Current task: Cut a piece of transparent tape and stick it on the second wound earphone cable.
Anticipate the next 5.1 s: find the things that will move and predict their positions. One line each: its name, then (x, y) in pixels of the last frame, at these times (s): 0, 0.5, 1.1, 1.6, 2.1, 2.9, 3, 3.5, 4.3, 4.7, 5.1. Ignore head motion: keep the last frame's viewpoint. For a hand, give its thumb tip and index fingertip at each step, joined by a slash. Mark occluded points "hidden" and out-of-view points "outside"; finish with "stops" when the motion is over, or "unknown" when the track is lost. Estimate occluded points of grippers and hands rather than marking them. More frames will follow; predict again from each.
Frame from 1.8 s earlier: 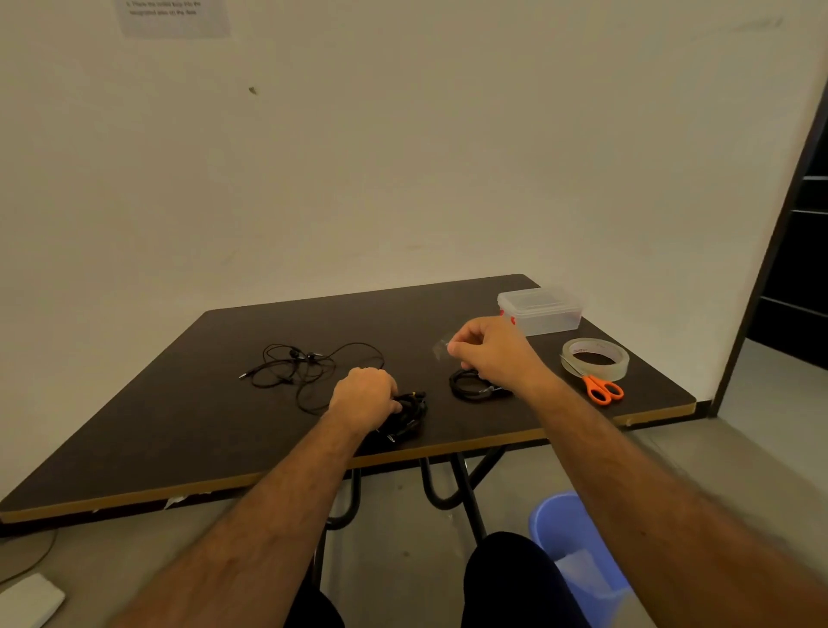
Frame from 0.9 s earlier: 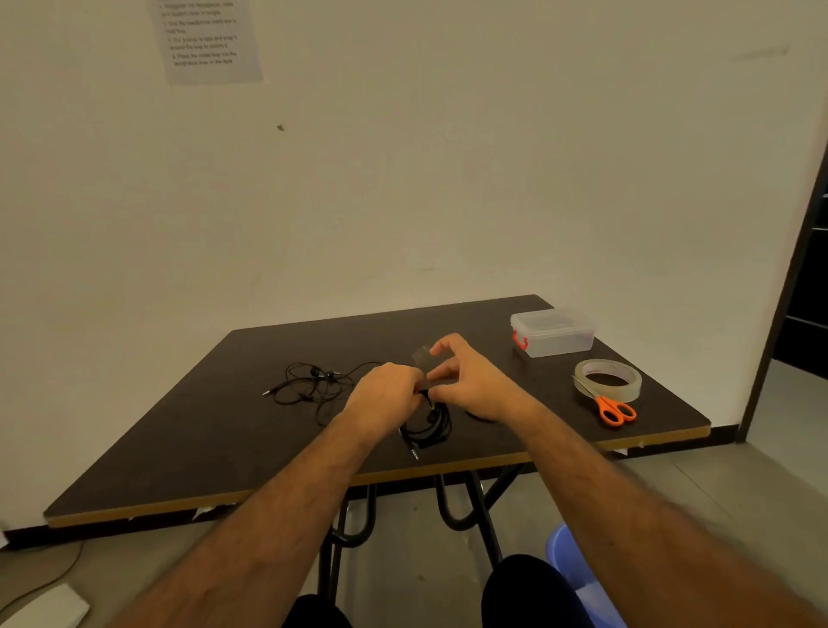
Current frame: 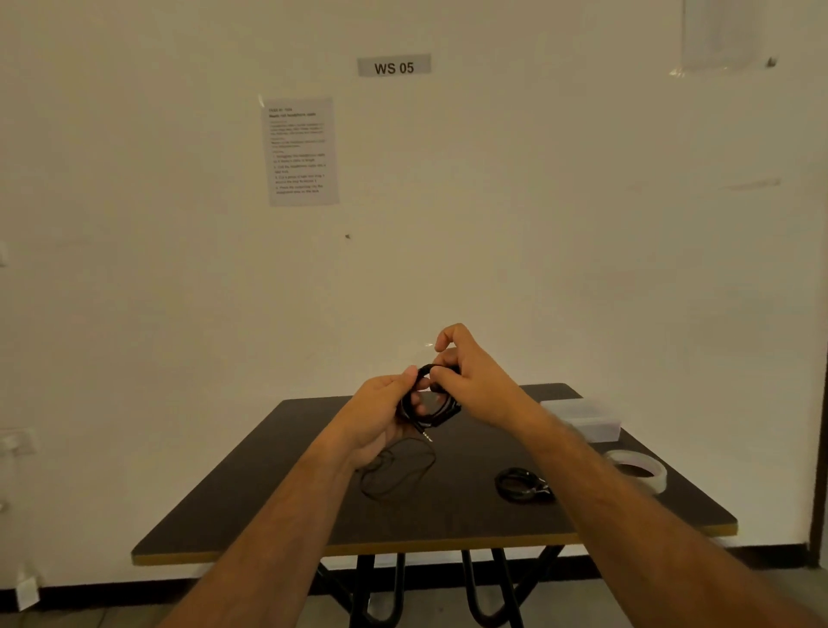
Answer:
coiled black earphone cable: (430, 396) (426, 386) (435, 376) (442, 378) (448, 381) (443, 383) (446, 384) (454, 386) (455, 392) (446, 393) (440, 403)
piece of transparent tape: (426, 352) (423, 340) (435, 333) (438, 338) hidden hidden hidden (446, 355) (447, 364) (437, 364) (436, 370)
left hand: (415, 367)/(434, 386) (406, 348)/(412, 372) (421, 333)/(432, 361) (425, 331)/(436, 359) (430, 335)/(436, 363) (432, 333)/(454, 355) (436, 335)/(458, 358) (461, 361)/(466, 372) (463, 368)/(471, 361) (456, 366)/(454, 370) (453, 376)/(450, 379)
right hand: (436, 368)/(435, 353) (426, 355)/(430, 338) (456, 312)/(456, 323) (443, 335)/(452, 338) (443, 342)/(450, 337) (453, 325)/(460, 342) (464, 318)/(464, 343) (457, 356)/(453, 375) (455, 367)/(458, 390) (448, 353)/(446, 358) (449, 395)/(441, 367)

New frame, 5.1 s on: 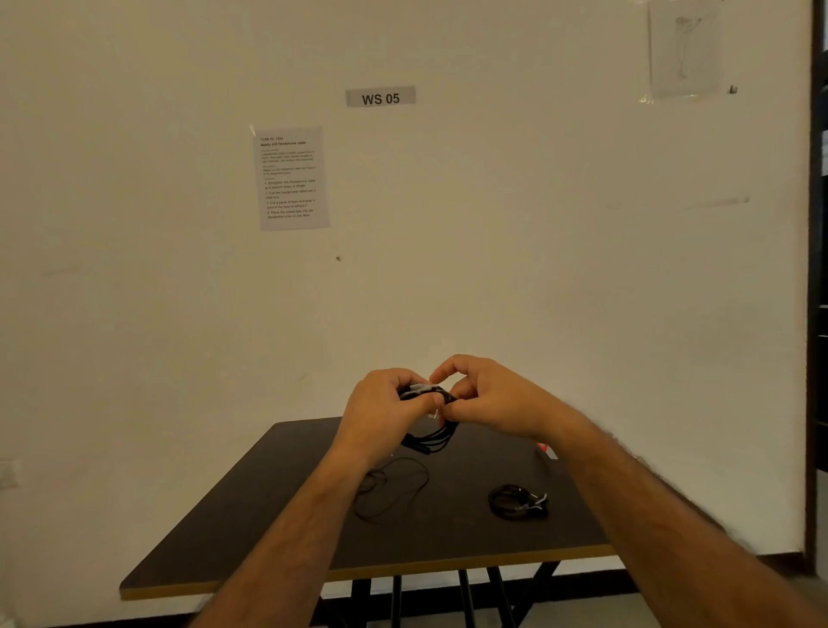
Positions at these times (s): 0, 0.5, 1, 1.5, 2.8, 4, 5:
coiled black earphone cable: (430, 421) (426, 429) (423, 427) (424, 424) (438, 423) (460, 490) (489, 469)
piece of transparent tape: (424, 388) (425, 389) (425, 389) (425, 389) (421, 390) hidden (489, 464)
left hand: (441, 394)/(438, 397) (431, 402)/(435, 396) (427, 392)/(432, 395) (418, 372)/(435, 387) (450, 384)/(436, 371) (458, 458)/(465, 468) (466, 447)/(471, 453)
right hand: (438, 413)/(429, 386) (434, 411)/(440, 391) (428, 397)/(428, 401) (430, 375)/(436, 390) (444, 400)/(437, 397) (457, 457)/(461, 478) (503, 458)/(501, 461)

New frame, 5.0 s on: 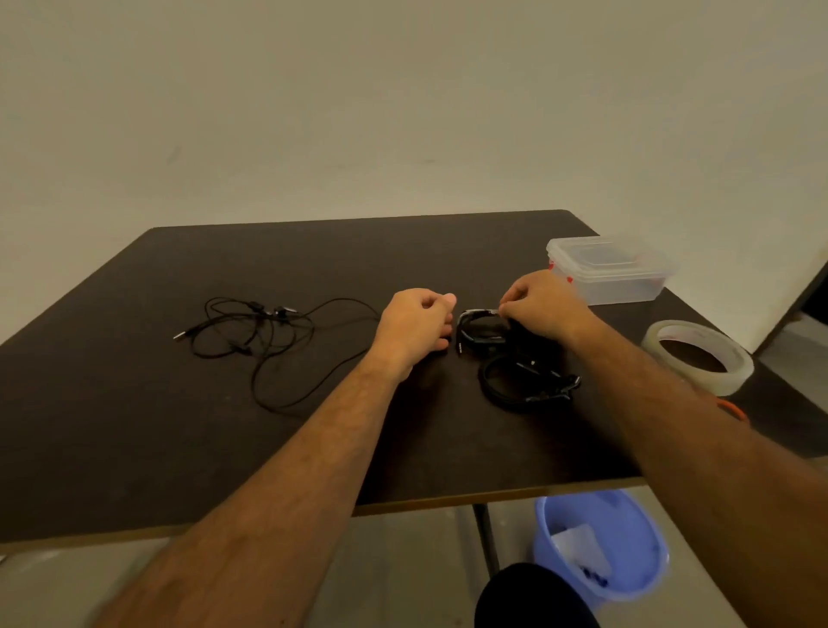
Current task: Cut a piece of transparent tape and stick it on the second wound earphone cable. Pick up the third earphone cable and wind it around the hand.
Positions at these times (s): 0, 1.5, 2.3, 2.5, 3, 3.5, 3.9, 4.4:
coiled black earphone cable: (484, 329) (499, 351) stops
black earphone cable: (274, 339) (239, 298) hidden hidden hidden hidden hidden hidden
left hand: (448, 293)/(454, 301) (194, 192)/(197, 216) unknown
right hand: (502, 307)/(498, 310) (292, 128)/(302, 168) unknown

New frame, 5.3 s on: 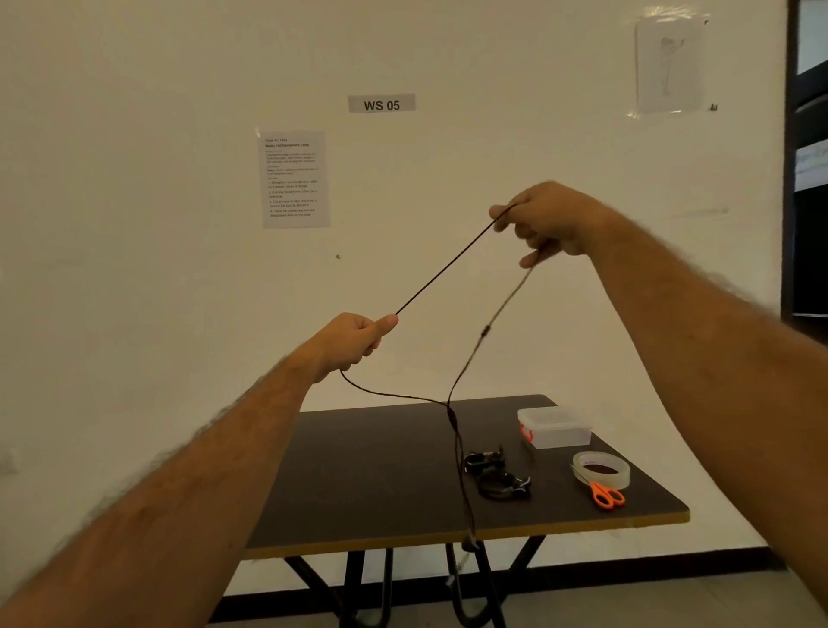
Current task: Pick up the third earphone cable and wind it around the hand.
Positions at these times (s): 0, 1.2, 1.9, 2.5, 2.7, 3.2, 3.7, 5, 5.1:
black earphone cable: (450, 388) (471, 361) (493, 295) (496, 303) (486, 361) (483, 428) (468, 514) outside outside
left hand: (396, 316)/(370, 349) (421, 289)/(423, 319) (425, 299)/(419, 331) (423, 291)/(427, 324) (433, 305)/(433, 338) (434, 370)/(438, 403) (420, 436)/(428, 474) (429, 489)/(446, 531) (416, 480)/(431, 524)
right hand: (494, 215)/(499, 233) (497, 337)/(477, 318) (473, 250)/(475, 253) (472, 254)/(475, 256) (444, 316)/(435, 305) (446, 383)/(428, 368) (433, 419)/(423, 408) (425, 521)/(432, 544) (425, 552)/(426, 572)

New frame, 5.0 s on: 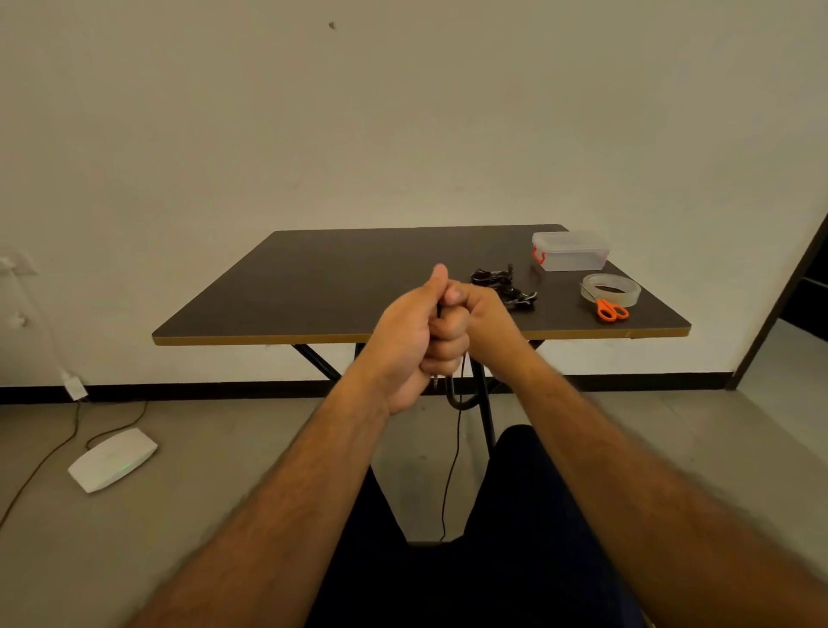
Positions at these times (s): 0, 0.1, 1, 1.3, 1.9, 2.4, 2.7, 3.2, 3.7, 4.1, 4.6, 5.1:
black earphone cable: (459, 414) (462, 422) (469, 465) (476, 360) (480, 411) (479, 412) (485, 414) (435, 388) (433, 373) (456, 337) (452, 341) (428, 355)
left hand: (440, 268)/(455, 307) (426, 259)/(440, 299) (432, 304)/(444, 338) (449, 323)/(448, 370) (461, 322)/(443, 377) (457, 327)/(456, 363) (473, 326)/(471, 363) (421, 270)/(444, 295) (423, 299)/(436, 325) (457, 310)/(462, 357) (461, 300)/(463, 341) (421, 263)/(444, 284)
right hand: (431, 311)/(436, 329) (429, 336)/(429, 352) (427, 384)/(418, 387) (458, 361)/(445, 350) (457, 344)/(453, 352) (461, 328)/(458, 341) (467, 319)/(462, 330) (425, 384)/(414, 396) (439, 378)/(427, 380) (473, 316)/(465, 315) (468, 309)/(460, 315) (432, 390)/(412, 389)

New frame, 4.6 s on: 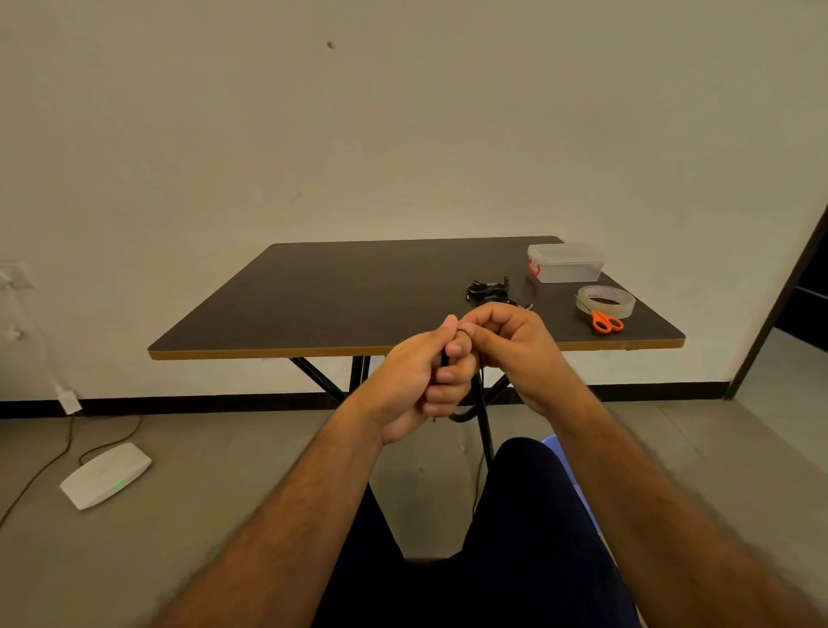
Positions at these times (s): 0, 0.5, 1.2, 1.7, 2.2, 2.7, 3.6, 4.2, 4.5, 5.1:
black earphone cable: (448, 356) (423, 371) (460, 353) (452, 362) (416, 382) (440, 388) (441, 372) (420, 397) (426, 381) (452, 366)
left hand: (456, 316)/(457, 357) (416, 279)/(438, 300) (454, 324)/(457, 373) (459, 318)/(456, 353) (410, 281)/(432, 307) (439, 352)/(447, 393) (452, 329)/(452, 358) (417, 303)/(440, 326) (426, 320)/(441, 351) (450, 328)/(450, 382)
right hand: (463, 324)/(455, 329) (428, 405)/(407, 404) (462, 351)/(450, 344) (465, 332)/(453, 333) (427, 419)/(409, 408) (442, 379)/(438, 379) (453, 340)/(439, 350) (417, 418)/(394, 415) (428, 409)/(415, 408) (461, 343)/(455, 336)

